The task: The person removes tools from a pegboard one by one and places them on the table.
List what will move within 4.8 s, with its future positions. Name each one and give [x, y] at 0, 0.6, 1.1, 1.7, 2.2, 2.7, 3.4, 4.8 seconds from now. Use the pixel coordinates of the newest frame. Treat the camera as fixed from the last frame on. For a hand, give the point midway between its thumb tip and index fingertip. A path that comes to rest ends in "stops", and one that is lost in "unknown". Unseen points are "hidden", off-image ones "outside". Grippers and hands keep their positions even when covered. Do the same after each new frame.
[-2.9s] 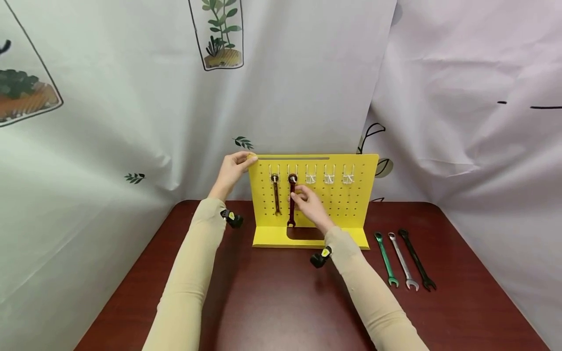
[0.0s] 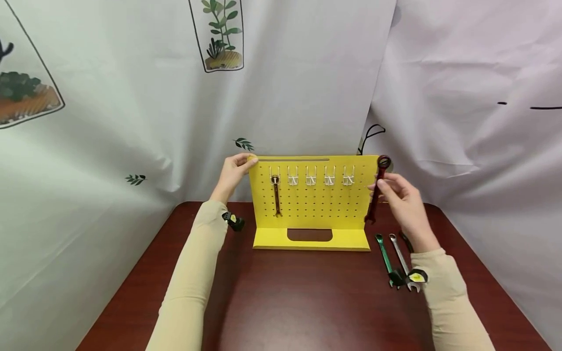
red combination wrench: [377, 190] [439, 201] [454, 226] [447, 239] [437, 254] [439, 261] [438, 267] [435, 266]
right hand: [376, 180] [438, 191] [452, 211] [444, 228] [434, 242] [436, 249] [434, 256] [431, 243]

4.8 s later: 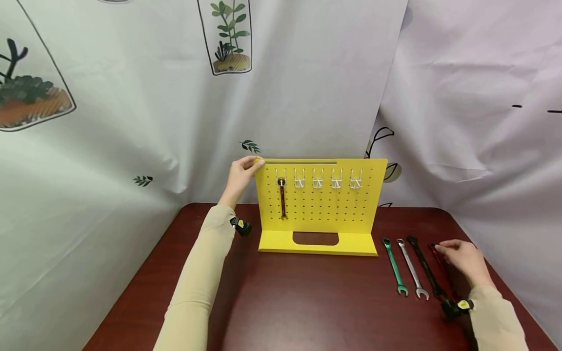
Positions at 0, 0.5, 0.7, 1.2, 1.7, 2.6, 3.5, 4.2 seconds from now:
right hand: [440, 248] [394, 217] [376, 210] [341, 204] [309, 203] [282, 199] [275, 197] [276, 195]

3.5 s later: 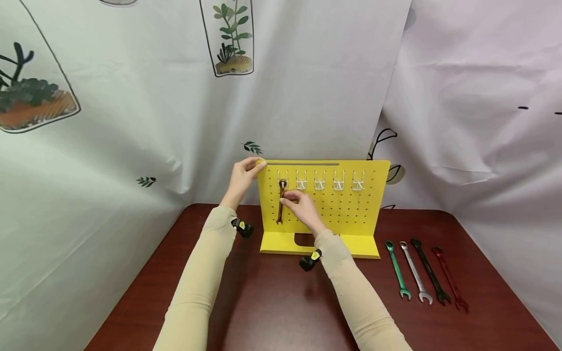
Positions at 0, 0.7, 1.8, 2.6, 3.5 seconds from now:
gold combination wrench: [281, 203] [285, 205] [284, 209] [311, 199] [390, 190]
right hand: [277, 198] [278, 196] [276, 200] [304, 190] [389, 181]

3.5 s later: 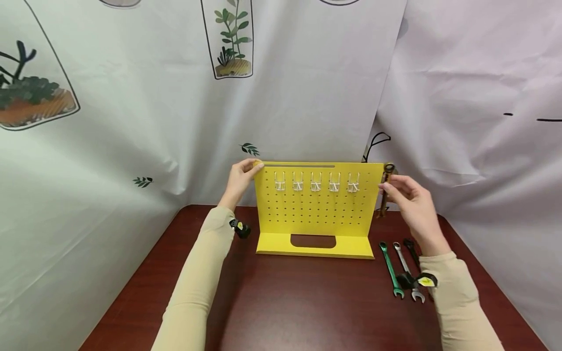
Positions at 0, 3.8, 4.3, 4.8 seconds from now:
gold combination wrench: [385, 191] hidden [470, 283] [471, 284]

